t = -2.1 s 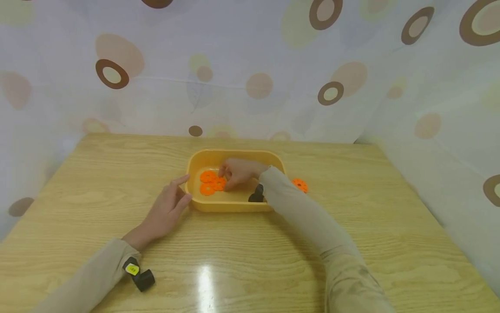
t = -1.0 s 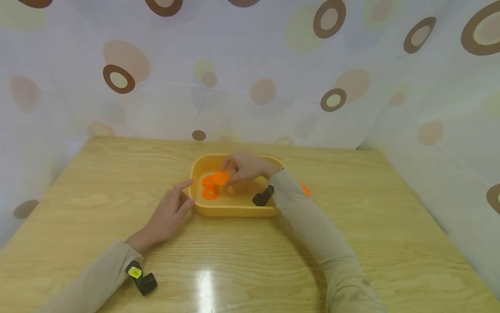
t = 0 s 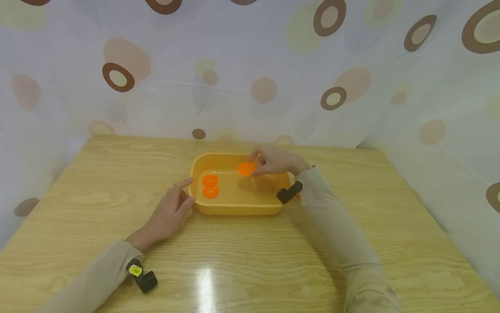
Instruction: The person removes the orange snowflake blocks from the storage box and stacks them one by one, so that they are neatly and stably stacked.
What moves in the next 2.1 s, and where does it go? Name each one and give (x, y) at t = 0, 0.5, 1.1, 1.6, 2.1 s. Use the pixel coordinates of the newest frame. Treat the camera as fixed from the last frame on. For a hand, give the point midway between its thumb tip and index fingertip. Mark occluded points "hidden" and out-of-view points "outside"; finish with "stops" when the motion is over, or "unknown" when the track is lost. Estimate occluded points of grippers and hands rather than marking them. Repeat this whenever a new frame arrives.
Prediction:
orange snowflake block: (247, 169) (262, 166) (276, 167) (290, 169) (302, 171)
right hand: (256, 169) (271, 167) (285, 168) (297, 172) (309, 174)

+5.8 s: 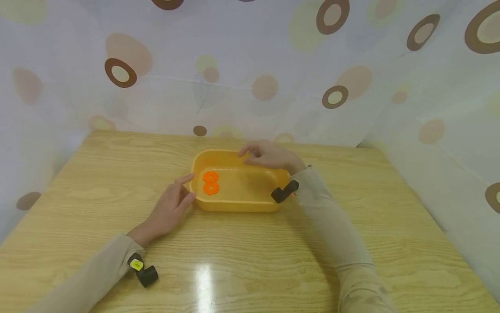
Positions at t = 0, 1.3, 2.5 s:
right hand: (248, 159) (226, 165) (220, 175)

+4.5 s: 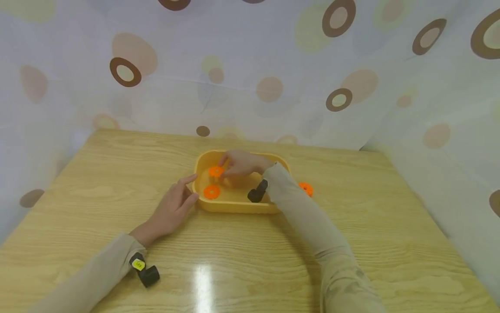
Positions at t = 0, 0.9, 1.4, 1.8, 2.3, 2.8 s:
orange snowflake block: (216, 172) (235, 164) (257, 163) (275, 162) (291, 163) (301, 168)
right hand: (228, 171) (245, 166) (268, 164) (284, 164) (299, 167) (309, 171)

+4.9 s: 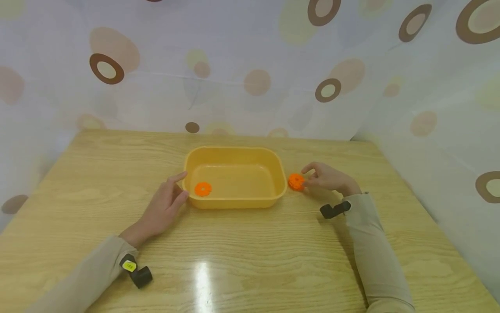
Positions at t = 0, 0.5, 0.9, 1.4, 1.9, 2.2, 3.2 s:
right hand: (306, 179) (301, 172) (293, 165) (282, 159) (269, 157) (260, 160) (237, 165)

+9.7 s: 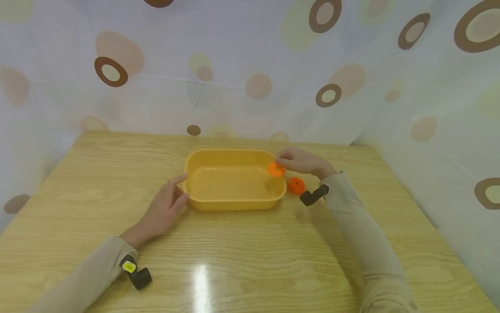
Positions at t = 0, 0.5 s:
right hand: (284, 166) (294, 168)

